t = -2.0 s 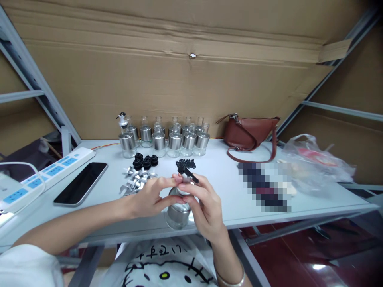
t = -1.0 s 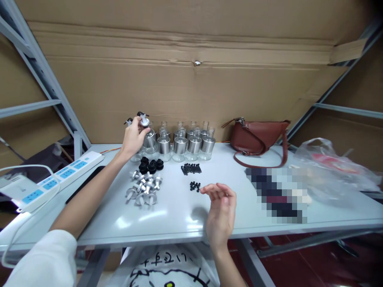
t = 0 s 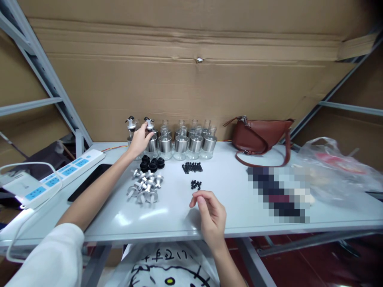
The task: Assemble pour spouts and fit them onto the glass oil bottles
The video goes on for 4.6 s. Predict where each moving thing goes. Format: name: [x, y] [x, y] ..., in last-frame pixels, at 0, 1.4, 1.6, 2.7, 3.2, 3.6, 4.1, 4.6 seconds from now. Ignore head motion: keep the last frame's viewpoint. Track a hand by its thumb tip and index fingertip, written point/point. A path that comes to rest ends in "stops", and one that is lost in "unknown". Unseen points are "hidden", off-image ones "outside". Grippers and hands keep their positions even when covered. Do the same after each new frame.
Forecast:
silver pour spout body: hidden hidden [188, 192] [185, 208] [184, 213] [184, 214] [183, 212] [180, 207]
small black spout tip cap: hidden hidden hidden hidden [198, 189] [200, 193] [193, 190] [192, 194]
left hand: [153, 133]/[150, 124] [161, 175]/[165, 178] [188, 188]/[187, 181] [189, 222]/[192, 210] [191, 226]/[189, 217] [191, 227]/[188, 219] [191, 227]/[188, 218] [183, 219]/[185, 213]
right hand: [199, 197]/[192, 199] [197, 197]/[192, 199] [198, 198]/[194, 194] [197, 205]/[191, 204] [202, 192]/[199, 192] [203, 192]/[200, 196] [197, 195]/[194, 195] [197, 194]/[193, 196]

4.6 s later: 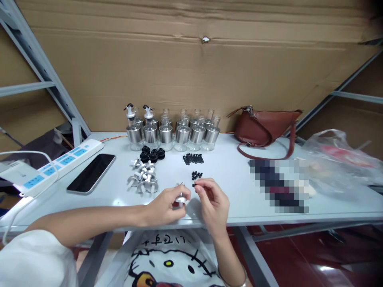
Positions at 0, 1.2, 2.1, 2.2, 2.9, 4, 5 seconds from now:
silver pour spout body: [181, 198] [185, 188] [177, 180] [175, 178] [175, 176] [186, 194] [184, 200]
small black spout tip cap: [194, 185] hidden [171, 208] [171, 208] hidden [193, 182] [192, 187]
left hand: [183, 209]/[186, 203] [188, 196]/[182, 191] [178, 189]/[176, 179] [177, 189]/[173, 177] [182, 180]/[173, 177] [192, 205]/[186, 198] [185, 210]/[183, 201]
right hand: [198, 185]/[194, 187] [203, 187]/[200, 190] [188, 190]/[181, 190] [189, 190]/[181, 192] [173, 204]/[170, 204] [195, 184]/[195, 184] [196, 188]/[194, 191]

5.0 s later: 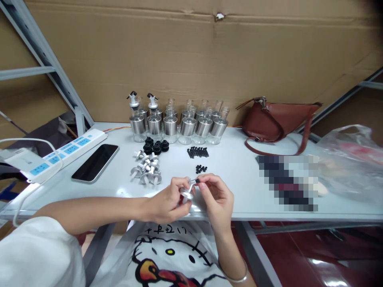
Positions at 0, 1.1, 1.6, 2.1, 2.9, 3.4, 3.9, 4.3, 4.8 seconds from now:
silver pour spout body: [188, 193] [190, 197] [188, 197] [189, 198] [197, 184] [196, 185] [194, 185] [194, 186] [195, 178]
black ribbed stopper: hidden hidden hidden hidden hidden hidden hidden [147, 144] [176, 161]
left hand: [189, 203]/[188, 194] [195, 210]/[191, 200] [192, 210]/[190, 202] [190, 209]/[189, 201] [191, 216]/[204, 191] [148, 138]/[148, 143] [146, 142]/[145, 147] [145, 142]/[144, 144] [172, 157]/[166, 156]
right hand: [201, 182]/[199, 184] [200, 183]/[202, 191] [199, 186]/[199, 191] [197, 187]/[193, 190] [202, 183]/[200, 182] [202, 181]/[202, 178] [200, 181]/[199, 179] [200, 181]/[199, 178] [203, 181]/[209, 186]

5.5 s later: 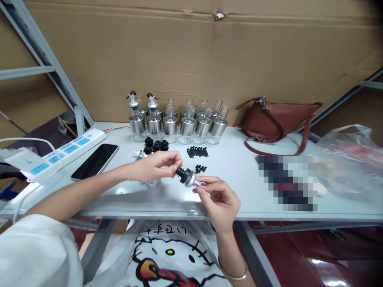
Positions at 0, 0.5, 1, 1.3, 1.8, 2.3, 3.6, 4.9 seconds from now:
silver pour spout body: [192, 180] [196, 182] [194, 182] [195, 184] [195, 184] [192, 188] [190, 189] [194, 206]
black ribbed stopper: [184, 175] [187, 180] [188, 178] [187, 181] [187, 182] [186, 186] [186, 184] [193, 199]
left hand: [180, 171]/[174, 169] [179, 179]/[181, 176] [185, 181]/[184, 175] [184, 185]/[182, 181] [186, 187]/[179, 183] [185, 190]/[180, 187] [186, 185]/[179, 180] [191, 216]/[190, 195]
right hand: [197, 187]/[202, 193] [199, 185]/[202, 181] [194, 186]/[195, 184] [195, 188]/[195, 187] [195, 188]/[194, 189] [192, 191]/[194, 191] [191, 187]/[194, 193] [189, 222]/[196, 195]

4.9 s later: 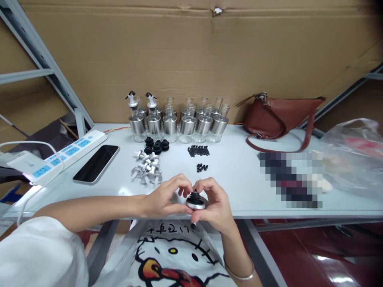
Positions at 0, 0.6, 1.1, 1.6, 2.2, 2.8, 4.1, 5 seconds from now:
silver pour spout body: [196, 206] [194, 206] [195, 205] [193, 207] [188, 198] [188, 203] [189, 205] [186, 198]
small black spout tip cap: [193, 226] [193, 227] [193, 227] [193, 229] [188, 212] [190, 217] hidden [189, 214]
black ribbed stopper: [195, 199] [193, 199] [194, 198] [193, 199] [189, 189] [187, 195] [188, 198] [186, 191]
left hand: [194, 215]/[192, 195] [192, 219]/[190, 195] [193, 217]/[190, 198] [193, 217]/[190, 200] [189, 203]/[189, 184] [191, 213]/[185, 191] [191, 218]/[188, 195] [190, 204]/[188, 189]
right hand: [191, 222]/[198, 195] [195, 225]/[198, 196] [193, 224]/[200, 198] [193, 225]/[199, 201] [190, 199]/[192, 188] [190, 205]/[190, 190] [194, 207]/[192, 196] [189, 200]/[187, 188]

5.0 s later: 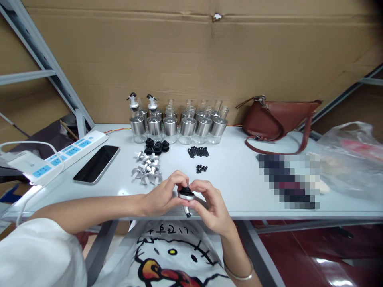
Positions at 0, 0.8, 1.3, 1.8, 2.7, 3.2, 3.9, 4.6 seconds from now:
silver pour spout body: [186, 199] [190, 189] [190, 185] [202, 187] [188, 185] [192, 187] [183, 178] [192, 186]
small black spout tip cap: [189, 214] [194, 201] [198, 182] [192, 178] [183, 170] [181, 168] [179, 165] [188, 175]
black ribbed stopper: [186, 191] [188, 181] [193, 187] [199, 192] [188, 193] [190, 196] [183, 184] [191, 196]
left hand: [189, 204]/[188, 189] [188, 189]/[179, 192] [190, 180]/[177, 194] [193, 204]/[181, 192] [191, 198]/[190, 187] [193, 202]/[197, 191] [187, 187]/[183, 181] [195, 202]/[189, 167]
right hand: [189, 200]/[187, 189] [195, 189]/[191, 186] [196, 186]/[192, 180] [208, 180]/[197, 183] [208, 171]/[210, 162] [184, 171]/[188, 155] [195, 179]/[192, 177] [200, 177]/[197, 179]

